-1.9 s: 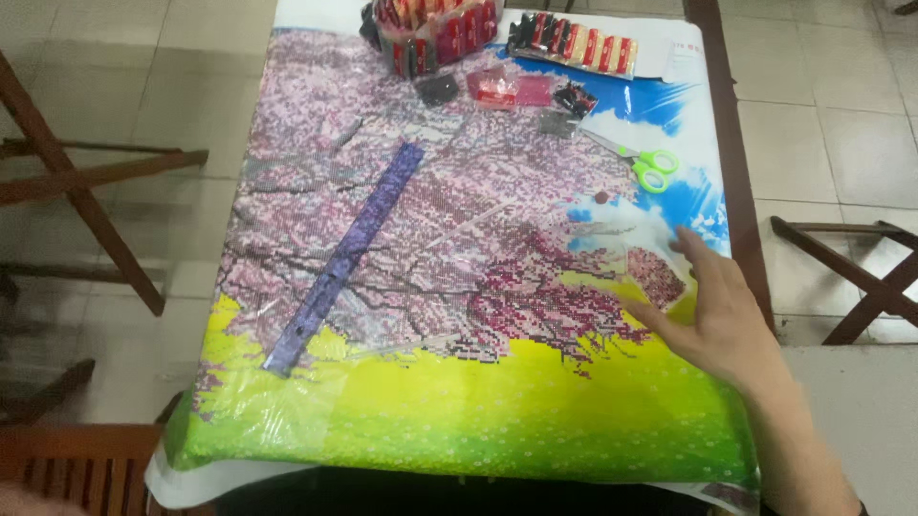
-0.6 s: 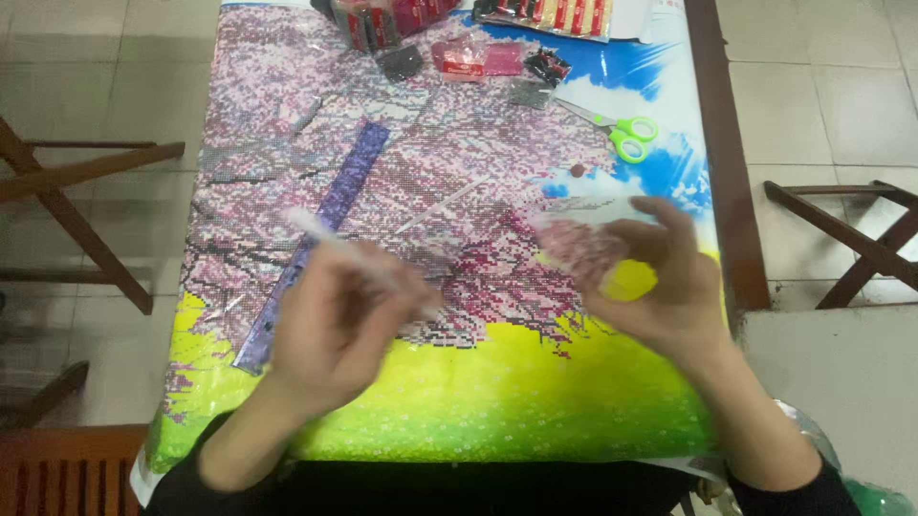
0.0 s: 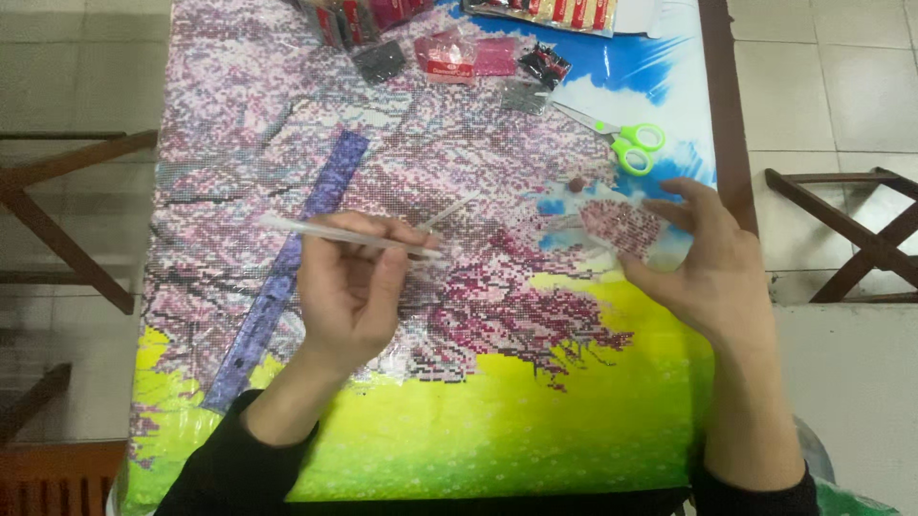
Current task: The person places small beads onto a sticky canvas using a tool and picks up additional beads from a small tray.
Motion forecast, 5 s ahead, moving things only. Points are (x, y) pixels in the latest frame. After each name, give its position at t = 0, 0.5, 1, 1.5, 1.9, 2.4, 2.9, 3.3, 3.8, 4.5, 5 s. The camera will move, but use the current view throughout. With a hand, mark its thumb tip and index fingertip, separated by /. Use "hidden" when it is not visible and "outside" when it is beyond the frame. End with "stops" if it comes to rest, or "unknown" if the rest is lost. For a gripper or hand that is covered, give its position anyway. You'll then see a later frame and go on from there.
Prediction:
translucent white applicator pen: (353, 238) (366, 252) (384, 310) (387, 328) (393, 323) (390, 268) (468, 336) (454, 313) (565, 277) (662, 236) (662, 235)
small dark red wax lump: (577, 183) (574, 189) (511, 300) (509, 320) (502, 303) (519, 318) (523, 322) (512, 326) hidden hidden hidden
left hand: (397, 251)/(387, 233) (407, 264)/(398, 247) (435, 311)/(428, 314) (437, 331)/(409, 315) (435, 311)/(429, 301) (416, 294)/(407, 267) (479, 324)/(492, 301) (483, 321)/(487, 308) (531, 287)/(532, 293) (628, 225)/(639, 216) (624, 215)/(636, 208)
right hand: (619, 263)/(661, 190) (574, 205)/(581, 200) (530, 284)/(515, 275) (516, 321)/(509, 309) (509, 306)/(508, 297) (518, 328)/(525, 310) (518, 343)/(528, 311) (508, 343)/(513, 317) (643, 196)/(650, 193) (668, 191)/(655, 192) (679, 198)/(659, 202)

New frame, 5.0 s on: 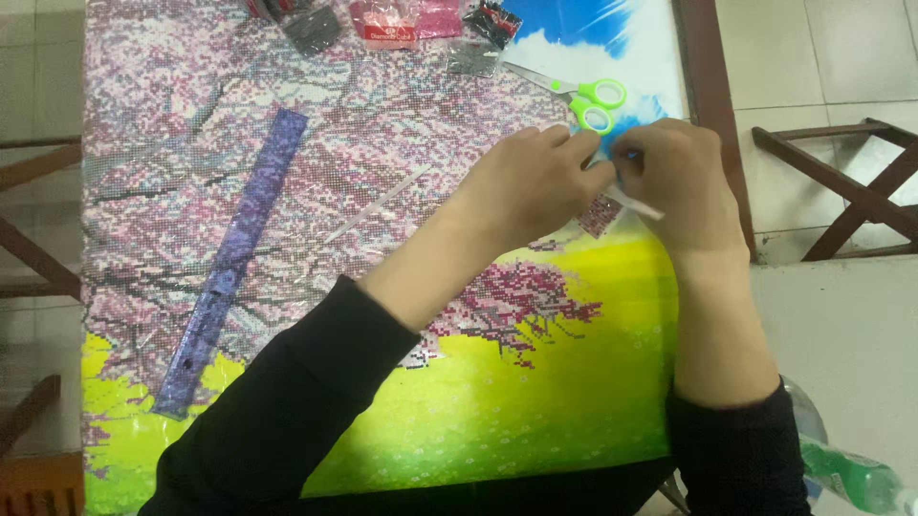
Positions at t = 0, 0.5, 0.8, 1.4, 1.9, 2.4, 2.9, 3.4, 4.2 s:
translucent white applicator pen: (620, 196) (474, 127) (475, 93) (273, 197) (221, 220) (227, 217) (271, 229) (287, 242) (264, 244)
small white tray of pink beads: (597, 214) (597, 214) (597, 214) (597, 214) (597, 214) (597, 214) (468, 270) (450, 285) (474, 291)
small dark red wax lump: hidden (557, 171) (527, 201) (502, 182) (494, 161) stops
left hand: (579, 177)/(591, 169) (539, 144)/(534, 140) (515, 144)/(507, 136) (359, 191)/(361, 195) (296, 221)/(285, 219) (300, 220)/(288, 216) (339, 246)/(332, 236) (358, 254)/(345, 239) (341, 243)/(324, 233)
right hand: (638, 155)/(617, 161) (566, 177)/(557, 150) (537, 195)/(534, 175) (504, 186)/(503, 173) (529, 175)/(536, 142) (567, 236)/(592, 161) (460, 293)/(457, 221) (437, 295)/(456, 226) (481, 314)/(487, 209)

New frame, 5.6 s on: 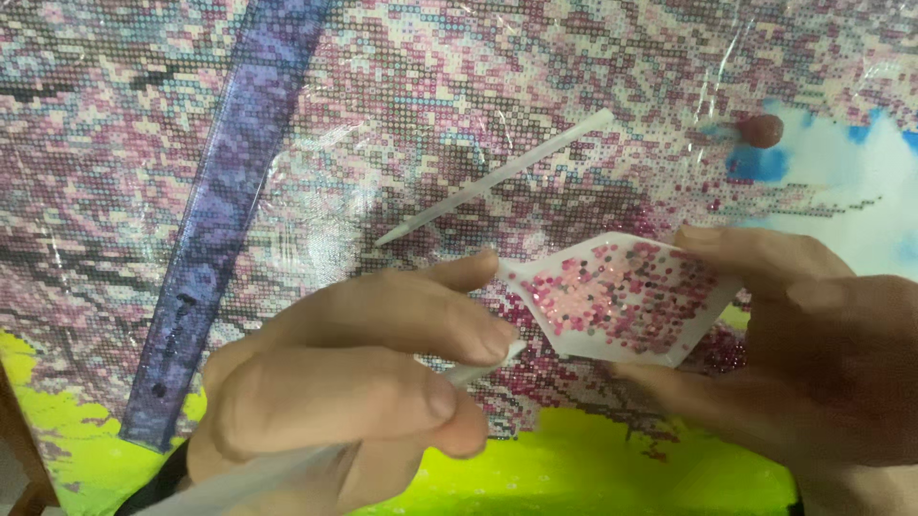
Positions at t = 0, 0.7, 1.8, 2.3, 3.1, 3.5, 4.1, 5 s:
translucent white applicator pen: (351, 450) (278, 469) outside outside (367, 413) (368, 421) outside outside
small white tray of pink beads: (621, 300) (605, 296) (587, 390) (588, 401) (590, 420) (591, 419) (585, 404) (577, 393)
left hand: (484, 438)/(439, 388) (478, 414)/(457, 395) outside outside/(586, 495) (546, 481)/(485, 430) (547, 487)/(491, 434) outside/(508, 513) (599, 508)/(572, 496)
right hand: (635, 371)/(748, 252) (615, 369)/(701, 267) (585, 453)/(698, 398) (584, 460)/(709, 406) (574, 462)/(614, 452) (576, 461)/(613, 458) (579, 463)/(663, 444) (588, 467)/(675, 458)

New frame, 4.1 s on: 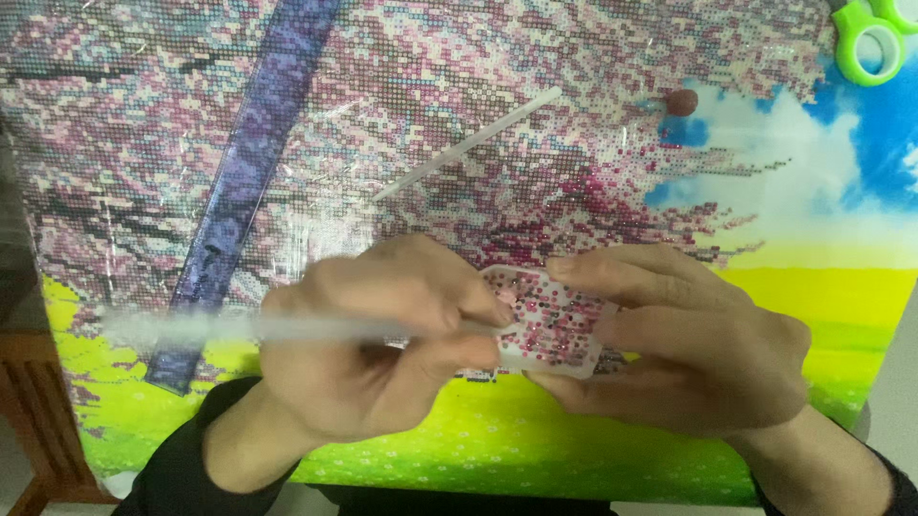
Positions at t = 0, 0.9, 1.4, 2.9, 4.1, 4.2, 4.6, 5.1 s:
translucent white applicator pen: (316, 328) (379, 415) (260, 423) (388, 455) (387, 332) (420, 355) (450, 374) (445, 350)
small white tray of pink beads: (545, 320) (544, 326) (534, 339) (553, 335) (748, 155) (794, 109) (770, 99) (771, 109)
left hand: (498, 343)/(462, 319) (533, 339)/(511, 323) (431, 380)/(385, 373) (460, 416)/(466, 383) (515, 390)/(478, 355) (534, 390)/(511, 358) (528, 387)/(546, 348) (517, 328)/(541, 314)
right hand: (543, 374)/(604, 344) (555, 388)/(624, 374) (562, 403)/(575, 289) (585, 393)/(591, 283) (723, 228)/(806, 101) (756, 196)/(835, 76) (737, 148)/(757, 66) (732, 154)/(695, 124)

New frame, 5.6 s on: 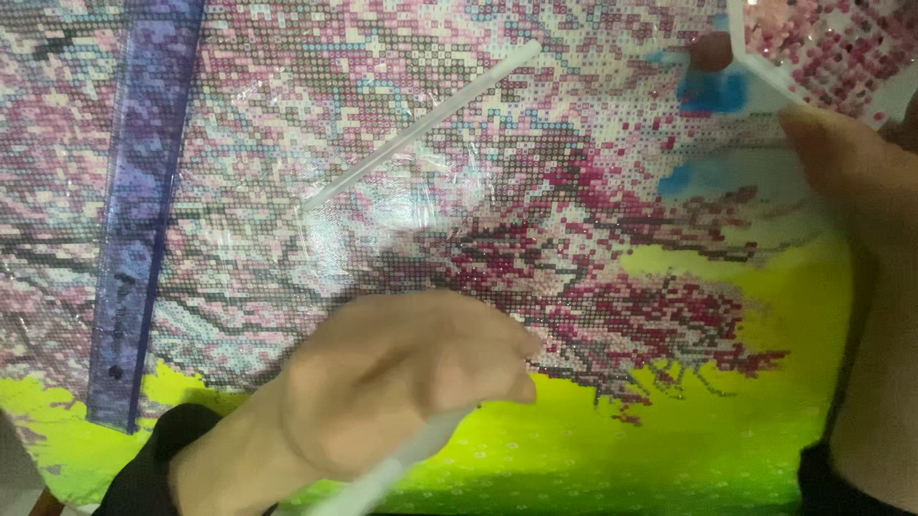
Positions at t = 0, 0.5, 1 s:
translucent white applicator pen: (410, 453) (371, 395) (516, 454)
left hand: (473, 373)/(519, 382) (509, 337)/(483, 328) (553, 361)/(589, 354)
right hand: (779, 106)/(778, 70) (782, 116)/(747, 121) (756, 101)/outside

